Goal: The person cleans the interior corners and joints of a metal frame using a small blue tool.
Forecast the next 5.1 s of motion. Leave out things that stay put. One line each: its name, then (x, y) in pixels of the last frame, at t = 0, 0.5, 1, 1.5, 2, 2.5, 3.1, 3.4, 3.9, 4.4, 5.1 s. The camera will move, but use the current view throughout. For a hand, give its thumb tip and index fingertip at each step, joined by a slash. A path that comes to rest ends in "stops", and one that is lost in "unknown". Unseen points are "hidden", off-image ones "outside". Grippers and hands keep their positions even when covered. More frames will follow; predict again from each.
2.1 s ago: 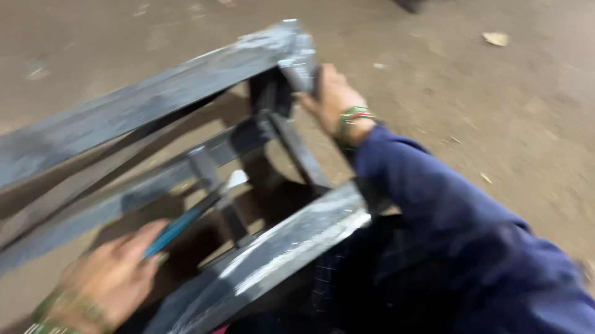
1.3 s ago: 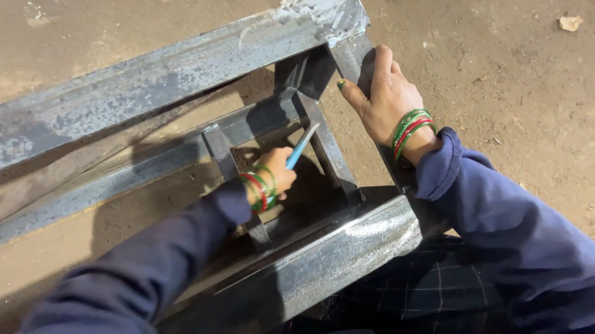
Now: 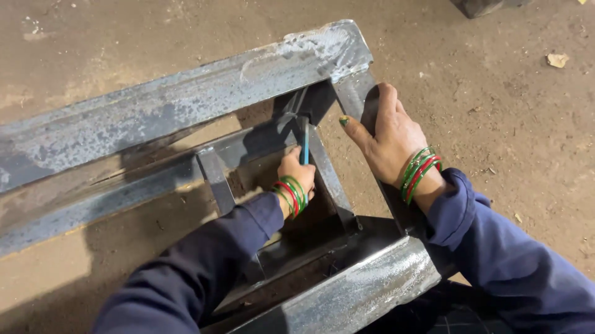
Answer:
small blue-handled metal chisel: (306, 148) (308, 146) (304, 141) (297, 193) (283, 167) (293, 190) (309, 224) (312, 235) (296, 215) (301, 232) (299, 222)
left hand: (309, 168)/(301, 143) (314, 149)/(314, 155) (310, 146)/(310, 147) (293, 216)/(295, 189) (266, 193)/(270, 175) (270, 227)/(279, 200) (275, 244)/(296, 224) (278, 250)/(299, 230) (265, 229)/(286, 216) (274, 249)/(298, 232) (275, 248)/(295, 225)
right hand: (349, 121)/(383, 85) (353, 121)/(384, 90) (352, 121)/(385, 83) (346, 129)/(372, 96) (339, 132)/(361, 107) (337, 132)/(363, 128) (334, 123)/(353, 134) (334, 124)/(350, 133) (336, 125)/(348, 133) (333, 120)/(345, 128) (337, 122)/(352, 113)

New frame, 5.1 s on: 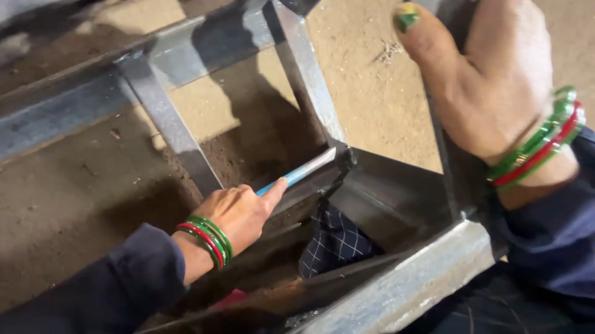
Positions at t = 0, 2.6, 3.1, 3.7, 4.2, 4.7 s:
small blue-handled metal chisel: (294, 176) hidden hidden (291, 185) (312, 193) (288, 195)
right hand: (413, 31)/(441, 13) (404, 24)/outside (407, 22)/outside (395, 39)/outside (398, 23)/outside (379, 44)/(421, 18)

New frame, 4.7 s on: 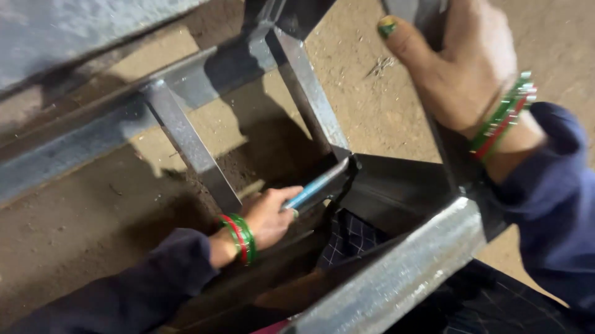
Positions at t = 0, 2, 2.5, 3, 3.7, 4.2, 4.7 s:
small blue-handled metal chisel: (309, 190) hidden hidden hidden (320, 205) (294, 159) (319, 182)
right hand: (391, 31)/(427, 5) (402, 22)/outside (403, 23)/outside (408, 21)/outside (408, 18)/outside (420, 25)/(427, 23) (424, 32)/(419, 30)

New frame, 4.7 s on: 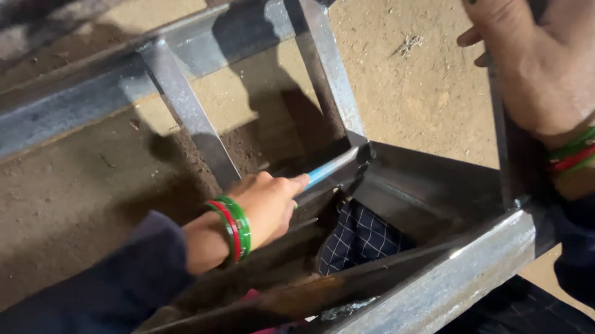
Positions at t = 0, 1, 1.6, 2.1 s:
small blue-handled metal chisel: (319, 173) (325, 184) (302, 195) (299, 202)
left hand: (292, 203)/(309, 182) (300, 207)/(310, 193) (282, 220)/(293, 205) (275, 224)/(280, 227)
right hand: (474, 3)/(461, 5) (485, 7)/outside (489, 5)/(471, 3) (496, 14)/(477, 19)

